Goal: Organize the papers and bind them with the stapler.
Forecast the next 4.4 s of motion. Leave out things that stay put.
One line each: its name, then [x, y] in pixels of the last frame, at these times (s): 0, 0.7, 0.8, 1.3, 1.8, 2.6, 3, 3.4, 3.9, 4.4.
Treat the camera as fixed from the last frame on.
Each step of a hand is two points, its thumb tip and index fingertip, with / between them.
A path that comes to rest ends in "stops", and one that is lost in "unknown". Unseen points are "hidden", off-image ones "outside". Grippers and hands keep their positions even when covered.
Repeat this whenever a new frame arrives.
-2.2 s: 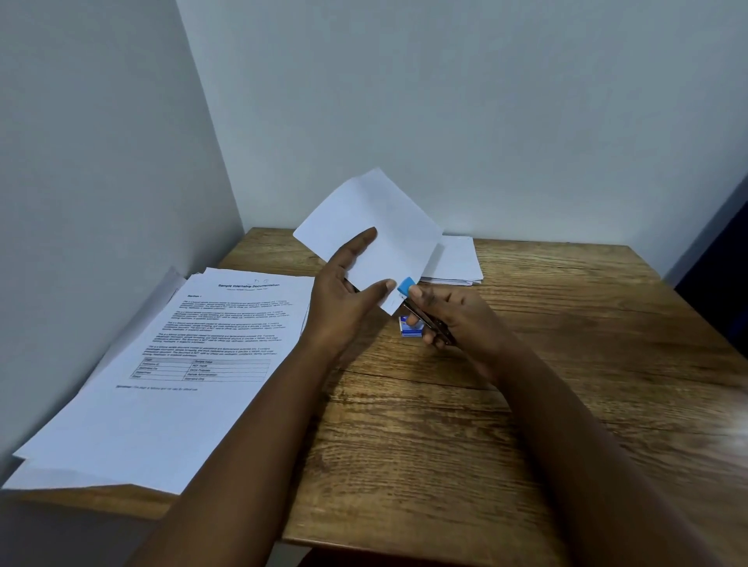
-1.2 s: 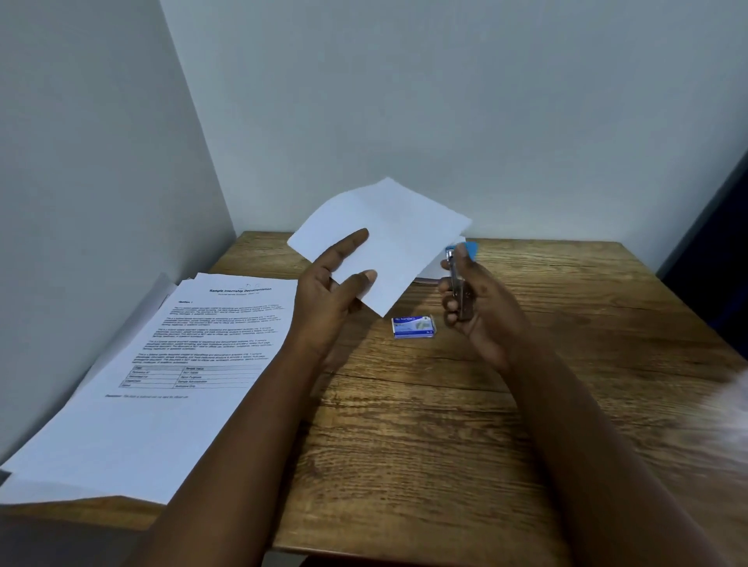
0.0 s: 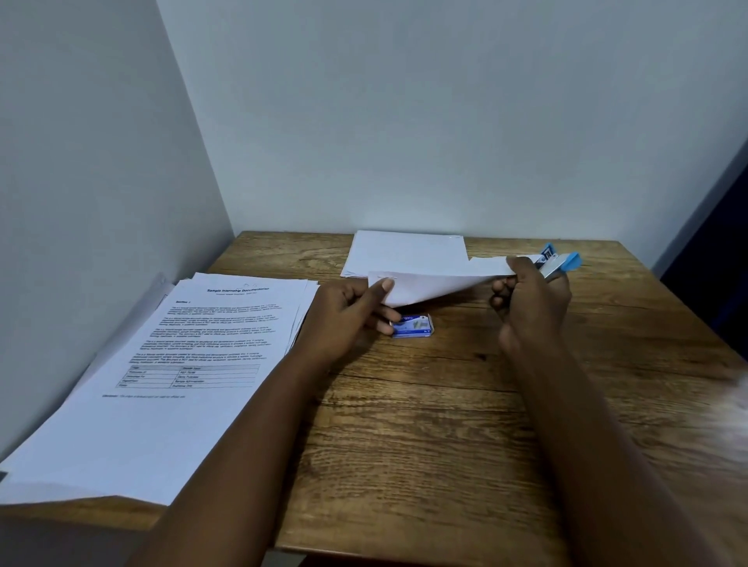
folded white paper sheets: [439, 281] [422, 239] [416, 225] [381, 220] [392, 217] [404, 214] [392, 214] [386, 209] [410, 237] [416, 265]
silver stapler with blue tip: [549, 268] [489, 279] [467, 288] [410, 310] [414, 308] [417, 305] [426, 299] [412, 331] [420, 350] [420, 350]
left hand: [388, 281]/[388, 310] [386, 301]/[387, 271] [381, 292]/[381, 260] [370, 279]/[363, 241] [382, 282]/[375, 240] [388, 286]/[382, 245] [381, 281]/[375, 241] [377, 280]/[371, 238] [347, 297]/[381, 250] [347, 254]/[355, 279]
right hand: [510, 260]/[526, 258] [486, 243]/[474, 249] [475, 243]/[440, 264] [407, 271]/[387, 300] [405, 271]/[391, 296] [404, 278]/[397, 298] [419, 264]/[404, 286] [394, 345]/[403, 332] [465, 276]/[512, 237] [496, 252]/[499, 242]

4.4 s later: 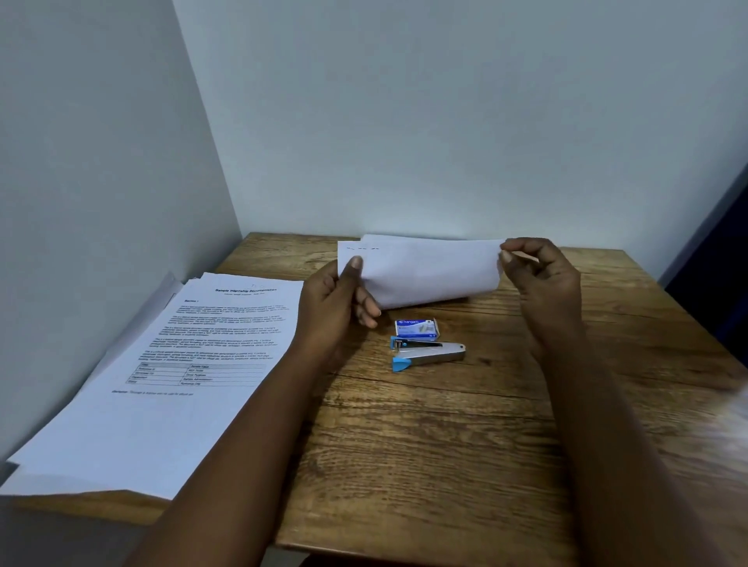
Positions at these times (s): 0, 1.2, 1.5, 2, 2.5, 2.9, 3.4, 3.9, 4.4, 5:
folded white paper sheets: [423, 270] [418, 265] [424, 253] [404, 279] [414, 285] [421, 269] [416, 262] stops
small blue staple box: [416, 329] [416, 329] [416, 329] [416, 329] [416, 329] [416, 329] [416, 329] [416, 329] [416, 329] [464, 334]
left hand: [355, 258]/[363, 282] [416, 322]/[372, 231] [348, 245]/[284, 224] [329, 275]/[293, 248] [340, 292]/[344, 270] [367, 290]/[361, 259] [374, 281]/[365, 267] [373, 282]/[351, 244] [404, 306]/[391, 311] [423, 309]/[420, 298]
right hand: [502, 258]/[506, 249] [463, 265]/[464, 263] [494, 267]/[490, 261] [471, 281]/[500, 260] [462, 296]/[468, 276] [473, 288]/[473, 260] [465, 279]/[467, 263] [467, 266]/[487, 249] [431, 315]/[428, 306] [439, 331]/[438, 316]

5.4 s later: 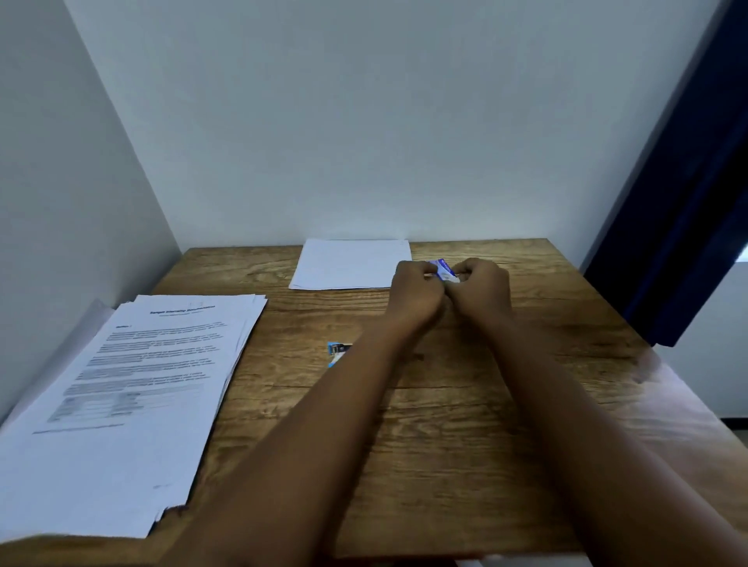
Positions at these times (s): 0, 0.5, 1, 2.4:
silver stapler with blue tip: [338, 353] [338, 353] [338, 353] [477, 263]
small blue staple box: [444, 270] [471, 258] [467, 259] hidden
left hand: [430, 280]/[439, 272] [460, 274]/[469, 265] [459, 284]/[464, 270] [477, 280]/[473, 266]
right hand: [444, 280]/[450, 279] [466, 264]/[474, 265] [460, 279]/[466, 262] [491, 283]/[491, 289]

